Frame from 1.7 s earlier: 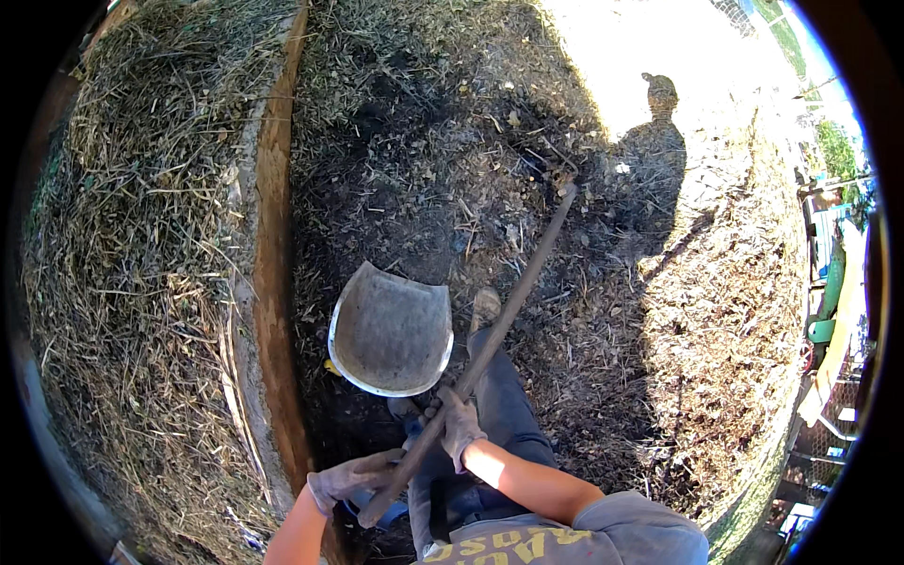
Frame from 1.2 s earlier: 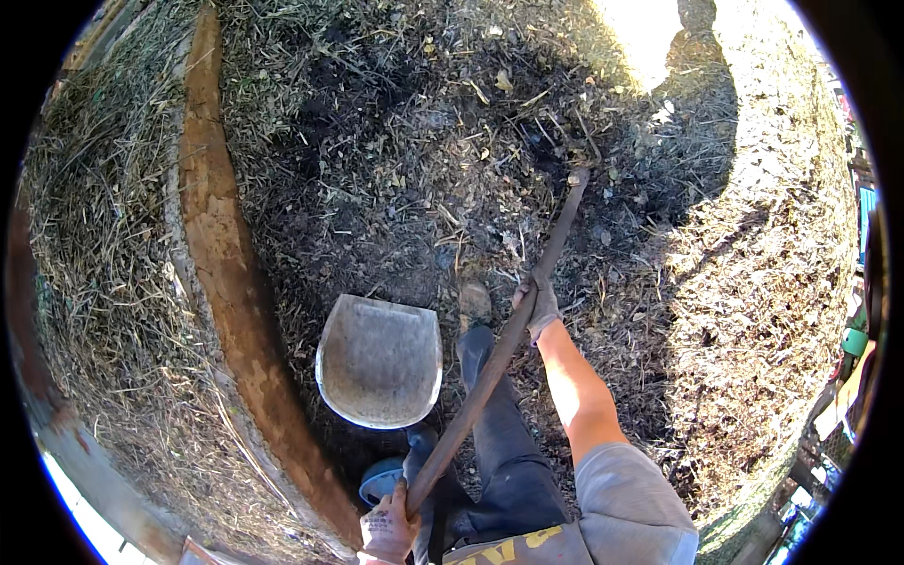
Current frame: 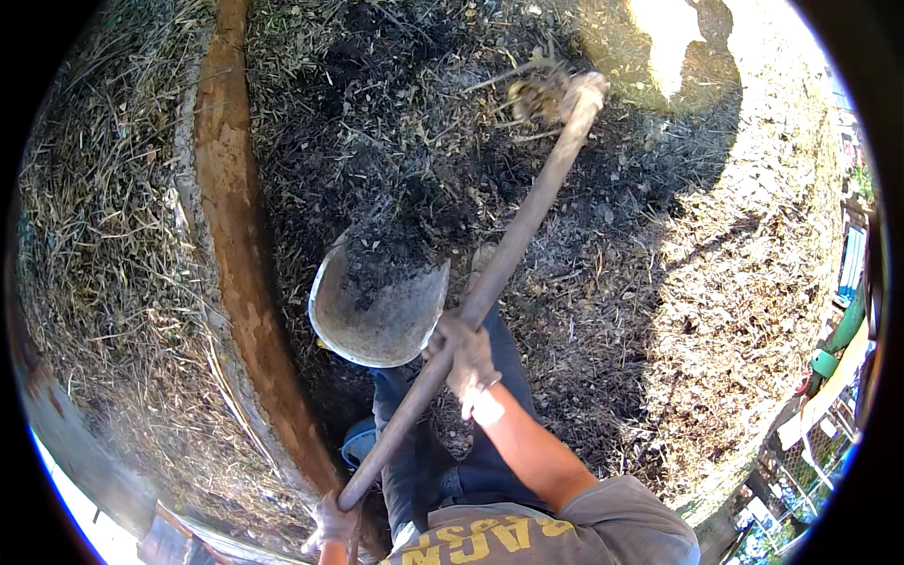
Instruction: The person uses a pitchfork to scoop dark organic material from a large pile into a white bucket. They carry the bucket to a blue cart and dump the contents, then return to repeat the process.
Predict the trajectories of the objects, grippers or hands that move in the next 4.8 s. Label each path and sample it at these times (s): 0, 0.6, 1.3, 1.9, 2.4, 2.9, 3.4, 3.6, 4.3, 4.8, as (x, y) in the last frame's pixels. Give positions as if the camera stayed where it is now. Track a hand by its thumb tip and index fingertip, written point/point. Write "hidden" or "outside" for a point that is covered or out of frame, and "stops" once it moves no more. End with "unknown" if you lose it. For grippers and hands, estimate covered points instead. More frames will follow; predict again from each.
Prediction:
wooden-handled pitchfork: (477, 305) (413, 336) (390, 373) (375, 354) (353, 340) (381, 337) (352, 328) (334, 340) (361, 349) (353, 354)
left hand: (355, 503)/(342, 492) (354, 551)/(342, 541) (347, 505)/(338, 495) (346, 538)/(336, 531) (363, 519)/(353, 513) (360, 522)/(349, 514) (357, 502)/(344, 494) (353, 528)/(341, 523) (351, 510)/(343, 504) (360, 527)/(350, 523)
right hand: (444, 318)/(448, 320) (357, 400)/(364, 400) (401, 307)/(403, 311) (327, 400)/(335, 400) (334, 351)/(341, 353) (335, 395)/(343, 392) (336, 310)/(339, 316) (316, 340)/(322, 340) (325, 355)/(333, 356) (335, 331)/(340, 332)

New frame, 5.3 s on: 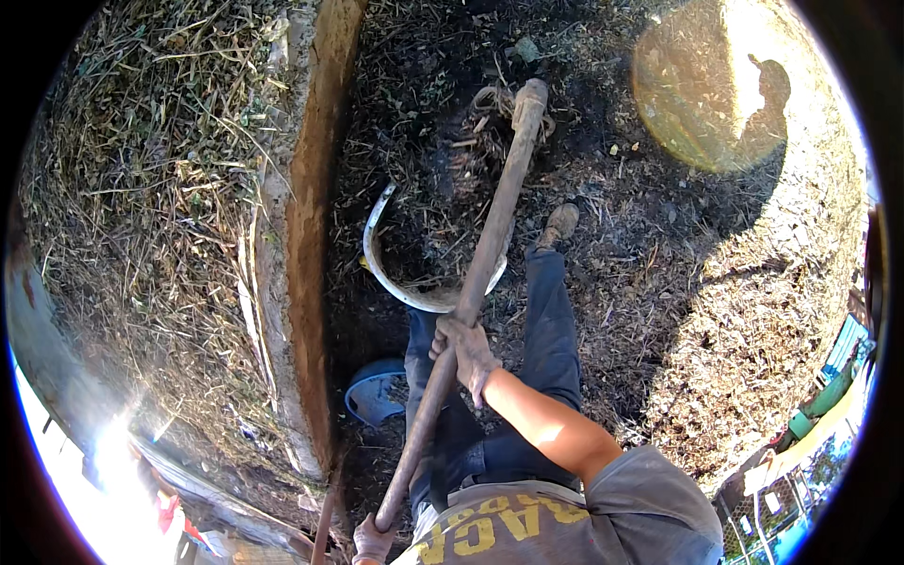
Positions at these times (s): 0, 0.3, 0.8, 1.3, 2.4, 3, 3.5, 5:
wooden-handled pitchfork: (469, 299) (451, 342) (424, 374) (448, 352) (594, 198) (576, 227) (556, 269) (587, 335)
left hand: (395, 525)/(381, 522) (376, 545)/(362, 540) outside (375, 555)/(360, 546) (493, 439)/(473, 429) (456, 412)/(441, 403) (389, 483)/(376, 473) (420, 429)/(417, 409)
right hand: (439, 321)/(446, 323) (399, 424)/(405, 419) (387, 452)/(389, 445) (420, 370)/(425, 369) (583, 183)/(582, 190) (585, 173)/(585, 182) (520, 294)/(523, 298) (664, 254)/(661, 264)

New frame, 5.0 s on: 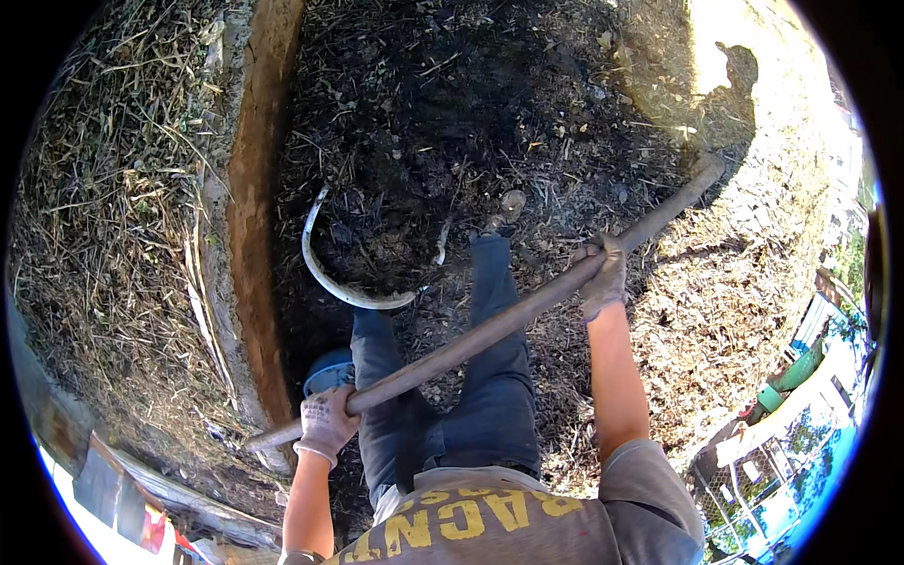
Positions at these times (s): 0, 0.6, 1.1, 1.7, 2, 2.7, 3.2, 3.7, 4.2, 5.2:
wooden-handled pitchfork: (516, 316) (421, 296) (432, 313) (355, 381) (343, 374) (392, 266) (396, 283) (400, 346) (446, 283) (358, 339)
left hand: (355, 412)/(351, 392) (255, 507)/(241, 487) (332, 432)/(319, 416) (293, 563)/(282, 553) outside (324, 468)/(312, 460) (347, 505)/(333, 499) (337, 536)/(324, 529) (375, 418)/(363, 408) (265, 539)/(255, 531)
right hand: (601, 234)/(599, 244) (435, 270)/(437, 275) (502, 210)/(503, 221) (307, 409)/(316, 409) (298, 428)/(306, 431) (349, 272)/(355, 272) (367, 293)/(373, 297) (362, 397)/(366, 397) (485, 175)/(485, 181) (312, 366)/(319, 369)

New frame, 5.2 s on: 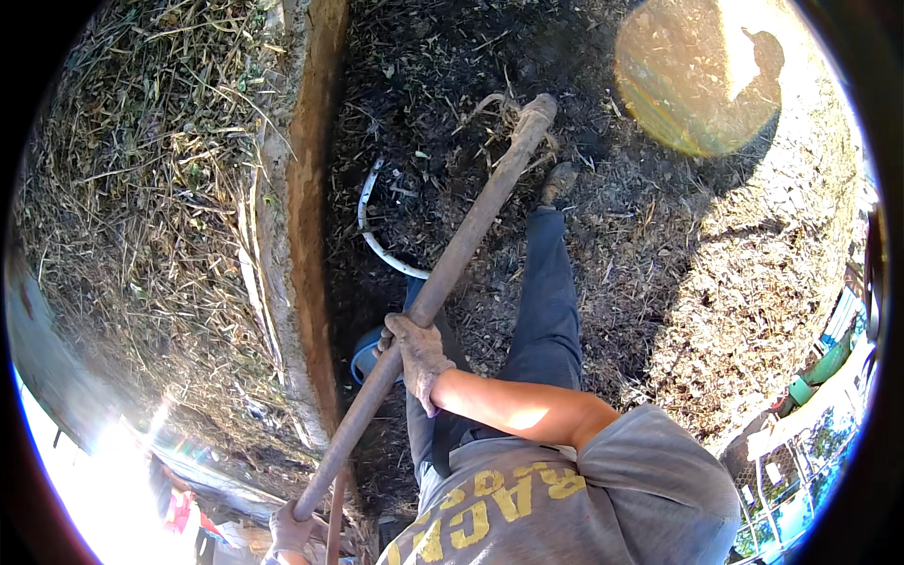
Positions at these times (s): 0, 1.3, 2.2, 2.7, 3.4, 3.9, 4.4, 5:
wooden-handled pitchfork: (432, 294) (310, 161) (252, 82) stops
white cut-open bucket: (421, 222) (421, 222) (421, 222) (421, 222) (429, 201) (476, 184) (813, 185) hidden
left hand: (313, 515)/(301, 507) (270, 375)/(264, 352) (364, 161)/(362, 142) (363, 188)/(358, 183) (370, 158)/(370, 164) (374, 176)/(382, 179) (691, 12)/(673, 69) unknown
right hand: (391, 315)/(397, 319) (323, 149)/(344, 116) (510, 234)/(503, 238) (491, 226)/(494, 216) (499, 211)/(491, 215) (547, 204)/(536, 207) (783, 235)/(768, 229) unknown

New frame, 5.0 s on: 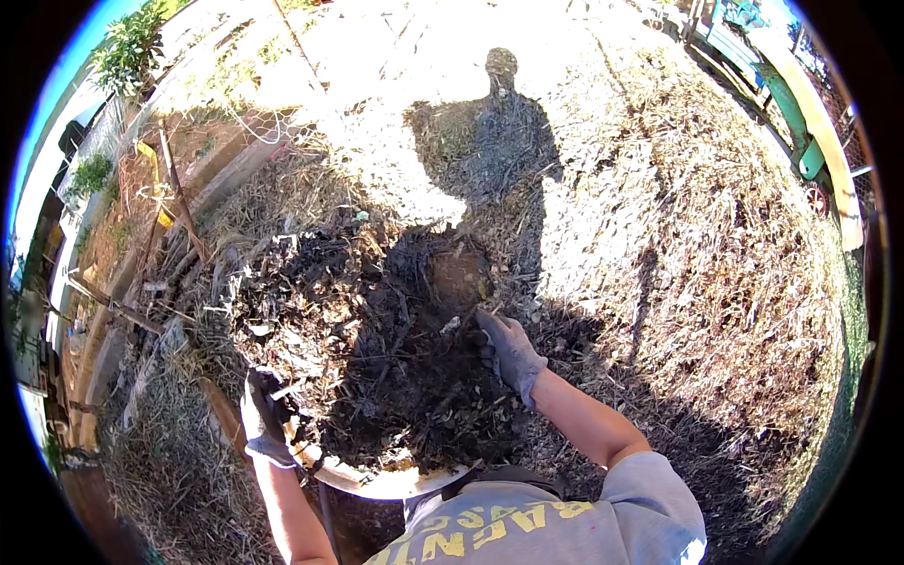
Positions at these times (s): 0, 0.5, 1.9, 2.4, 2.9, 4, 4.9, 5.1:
white cut-open bucket: (381, 381) (404, 168) outside outside outside (736, 37) (728, 31) (727, 30)
left hand: (248, 367)/(269, 376) (333, 79)/(341, 90) outside outside outside (731, 2)/(731, 5) (722, 3)/(723, 4) (723, 3)/(723, 4)
right hand: (479, 301)/(473, 316) (488, 87)/(481, 98) outside outside outside (749, 17)/(750, 18) stops

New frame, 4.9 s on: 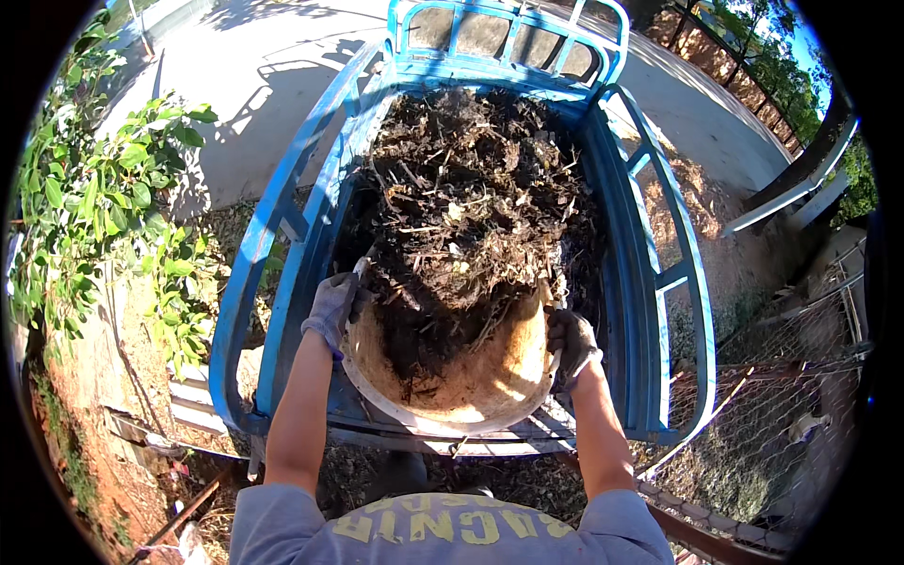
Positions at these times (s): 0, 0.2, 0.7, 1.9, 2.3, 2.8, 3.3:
white cut-open bucket: (452, 346) (461, 377) (510, 323) (426, 192) (484, 210) (488, 299) (457, 334)
left hand: (355, 273)/(363, 281) (362, 299)/(368, 304) (414, 215)/(418, 221) (397, 60)/(391, 65) (552, 97)/(554, 83) (502, 169)/(499, 163) (467, 206)/(467, 197)
right hand: (556, 312)/(550, 312) (567, 343)/(557, 340) (643, 296)/(636, 298) (518, 221)/(519, 220) (565, 274)/(564, 271) (586, 353)/(580, 345) (543, 404)/(537, 396)

